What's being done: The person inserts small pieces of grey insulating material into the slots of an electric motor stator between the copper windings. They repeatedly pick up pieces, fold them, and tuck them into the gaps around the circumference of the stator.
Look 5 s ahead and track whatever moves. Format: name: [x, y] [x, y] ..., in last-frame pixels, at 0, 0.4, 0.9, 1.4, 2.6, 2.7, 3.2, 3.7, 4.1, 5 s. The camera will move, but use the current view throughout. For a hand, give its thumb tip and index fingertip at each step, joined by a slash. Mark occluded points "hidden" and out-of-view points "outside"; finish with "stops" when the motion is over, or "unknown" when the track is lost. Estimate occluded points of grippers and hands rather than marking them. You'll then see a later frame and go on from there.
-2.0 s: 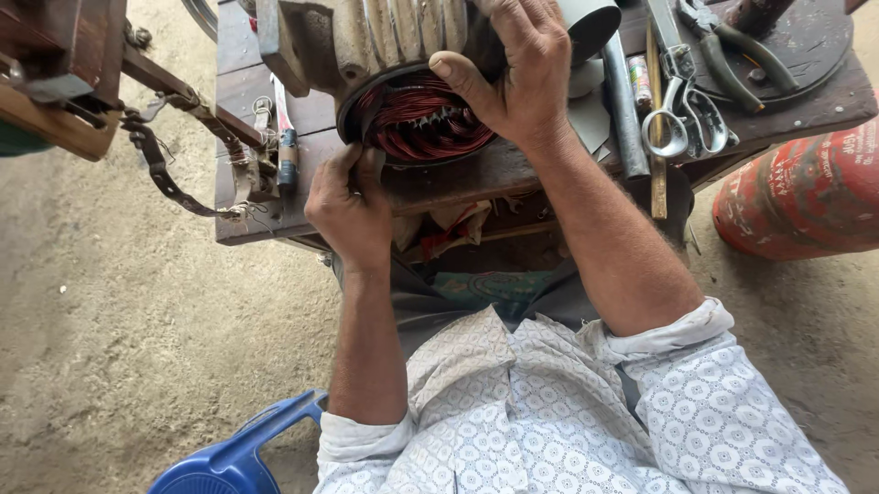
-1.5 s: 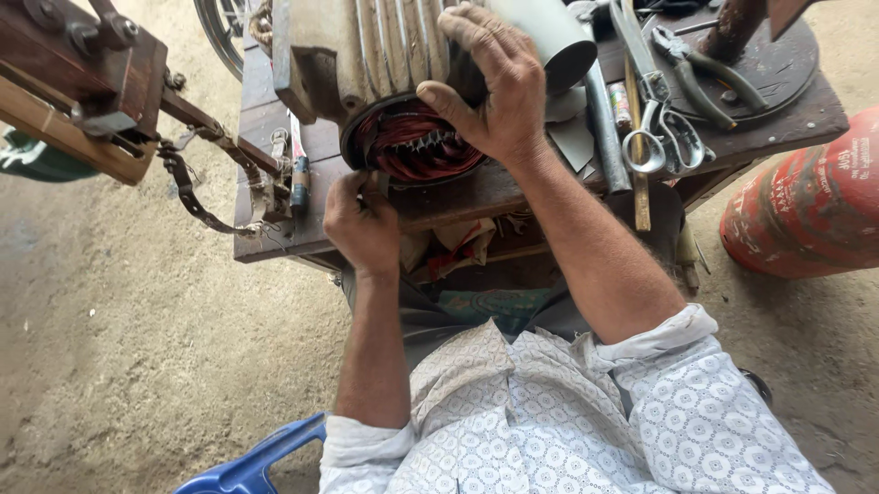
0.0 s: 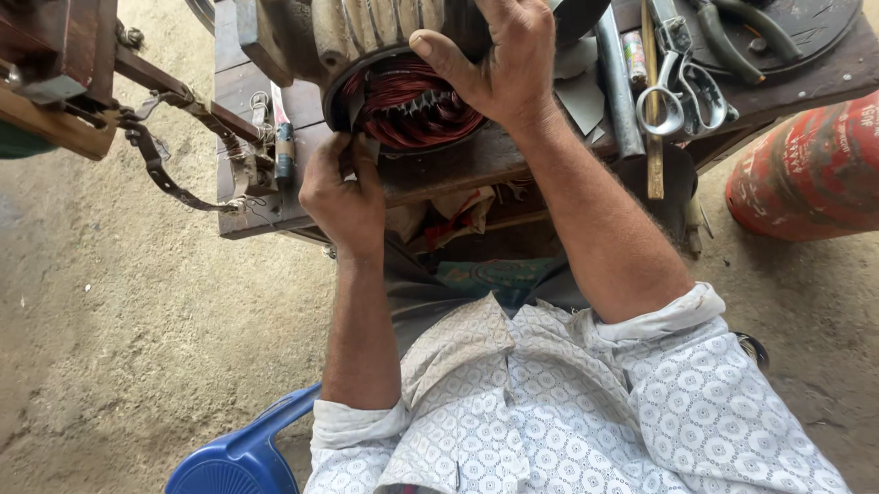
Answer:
electric motor stator with copper windings: [396, 58] [394, 59] [392, 61] [390, 62] [378, 38] [380, 36] [376, 29] stops
grey insulating paper piece: [356, 115] [353, 126] [354, 130] [334, 170] [342, 100] [339, 96] [342, 101] [343, 97] [341, 93] [336, 118]
left hand: [355, 140]/[347, 135] [346, 140]/[343, 136] [339, 147]/[342, 149] [326, 193]/[315, 190] [336, 120]/[328, 114] [333, 116]/[326, 109] [336, 123]/[336, 109] [343, 127]/[342, 112] [338, 124]/[335, 107] [338, 143]/[335, 137]

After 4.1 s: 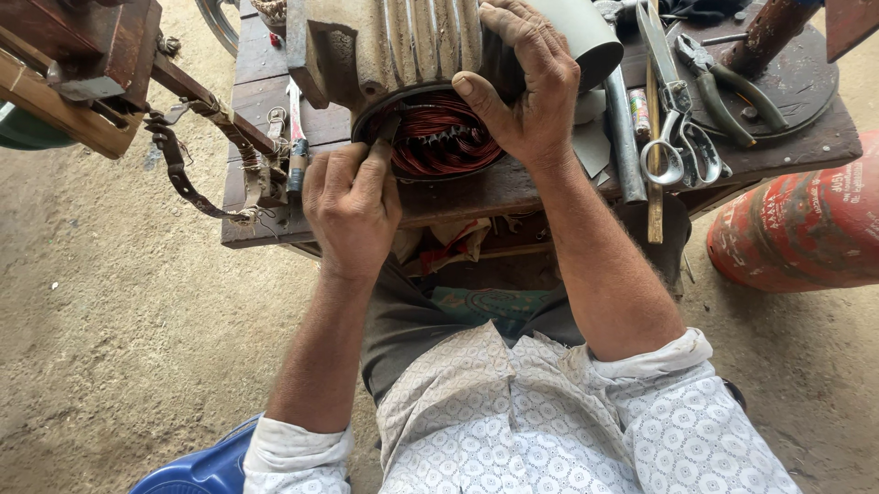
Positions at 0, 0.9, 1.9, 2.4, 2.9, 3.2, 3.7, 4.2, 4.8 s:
electric motor stator with copper windings: [426, 77] [430, 76] [433, 79] [434, 84] [436, 90] [437, 74] [448, 93] stops
grey insulating paper piece: [387, 130] [379, 152] [379, 146] [389, 172] [395, 171] [395, 160] [396, 161] [393, 157] [389, 138]
left hand: [380, 159]/[380, 143] [375, 176]/[375, 170] [376, 162]/[369, 162] [378, 172]/[376, 172] [380, 170]/[375, 172] [374, 159]/[373, 157] [379, 158]/[369, 148] [380, 155]/[374, 166] [377, 146]/[375, 148]

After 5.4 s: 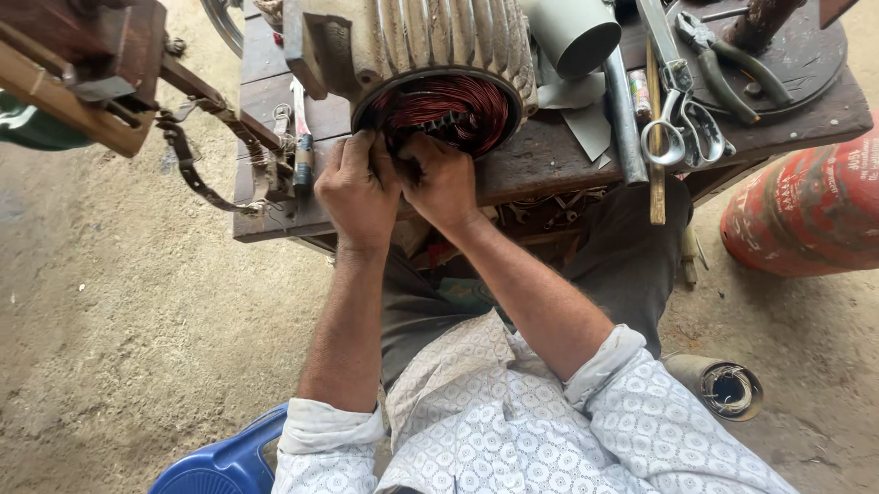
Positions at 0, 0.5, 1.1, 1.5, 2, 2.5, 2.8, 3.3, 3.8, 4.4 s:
grey insulating paper piece: [380, 130] [387, 156] [387, 146] [387, 143] [378, 131] stops
grey insulating paper piece: [570, 92] [570, 92] [570, 92] [570, 92] [566, 96] [562, 100] [568, 136] [431, 213] [413, 181] [412, 157]
left hand: [372, 138]/[369, 133] [379, 165]/[377, 161] [380, 161]/[388, 162] [379, 162]/[389, 163] [384, 181]/[377, 177] [471, 215]/[472, 213] [458, 225]/[472, 224] [420, 225]/[417, 219] [393, 202]/[395, 192] [412, 184]/[400, 181]
right hand: [395, 158]/[408, 158] [411, 178]/[427, 170] [412, 174]/[428, 148] [420, 161]/[425, 134] [490, 183]/[505, 174] [584, 99]/[580, 93] [572, 152]/[576, 150] [451, 233]/[477, 227] [444, 200]/[450, 192] [433, 168]/[437, 165]

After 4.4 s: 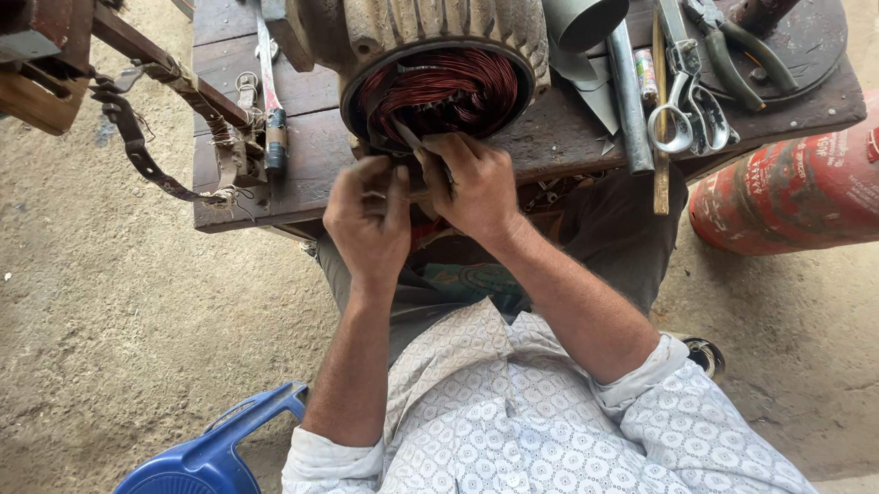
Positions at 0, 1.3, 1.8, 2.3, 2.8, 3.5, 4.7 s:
electric motor stator with copper windings: [429, 55] [429, 55] [425, 55] [424, 56] [427, 63] [447, 71] [439, 70]
grey insulating paper piece: [408, 140] [408, 143] [432, 153] [372, 145] [365, 145] [373, 151] [374, 152]
left hand: [401, 169]/[387, 166] [412, 147]/[399, 157] [418, 150]/[403, 166] [367, 140]/[366, 141] [363, 141]/[369, 145] [370, 144]/[373, 143] [378, 147]/[385, 151]
right hand: [423, 151]/[429, 148] [428, 179]/[434, 172] outside outside outside outside outside

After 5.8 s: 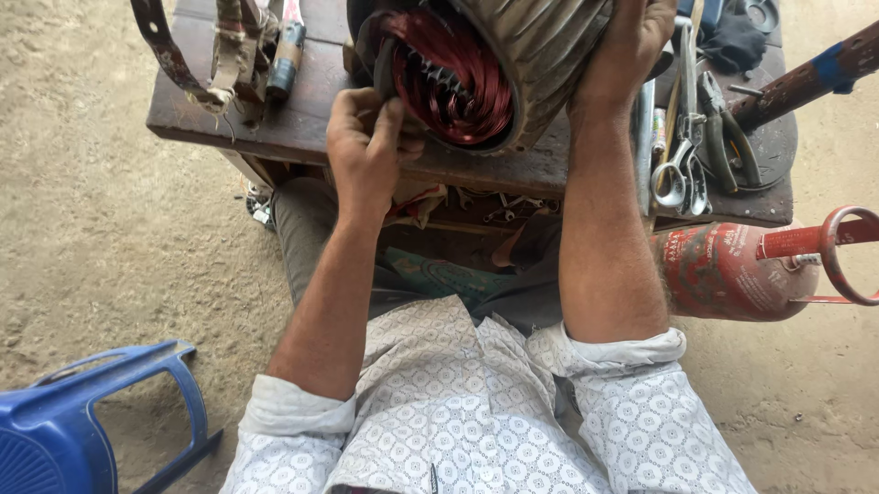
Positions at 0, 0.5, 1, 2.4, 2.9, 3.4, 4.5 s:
electric motor stator with copper windings: [481, 55] [479, 48] [484, 36] [481, 43] [476, 49] [471, 54] [487, 37]
grey insulating paper piece: [386, 82] [384, 67] [382, 66] [391, 62] [384, 76] [382, 70] hidden
left hand: [391, 103]/[391, 105] [383, 87]/[386, 93] [381, 86]/[386, 93] [391, 87]/[390, 91] [384, 96]/[383, 89] [384, 84]/[373, 78] [456, 215]/[450, 215]

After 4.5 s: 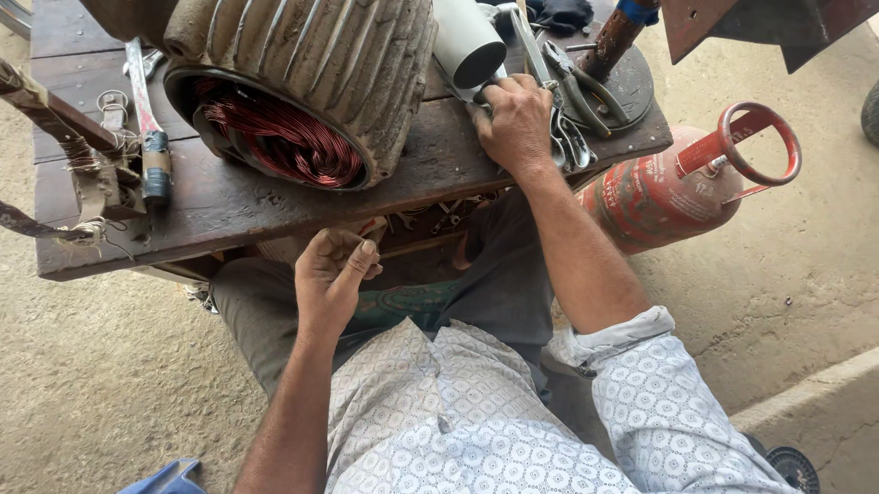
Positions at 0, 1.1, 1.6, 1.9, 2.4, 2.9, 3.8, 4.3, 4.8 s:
electric motor stator with copper windings: [299, 82] [299, 82] [299, 82] [299, 82] [299, 82] [299, 82] [309, 88] [305, 94] [304, 101]
pointed grey insulating paper piece: [474, 104] [454, 128] [482, 186] [391, 222] [269, 196] [276, 156] [297, 195] [314, 194] [332, 189]
left hand: [368, 245]/[364, 246] [392, 246]/[389, 249] [407, 233]/[400, 214] [384, 224]/[377, 220] [257, 209]/[246, 205] [263, 164]/[260, 166] [271, 165]/[270, 162] [285, 166]/[285, 176] [296, 165]/[308, 188]
right hand: [469, 110]/[481, 97] [465, 142]/[479, 142] [467, 173]/[477, 177] [395, 278]/[401, 272] [394, 210]/[402, 204] [364, 56]/[355, 50] [323, 64]/[324, 57] [327, 62]/[325, 56] [338, 62]/[331, 55]

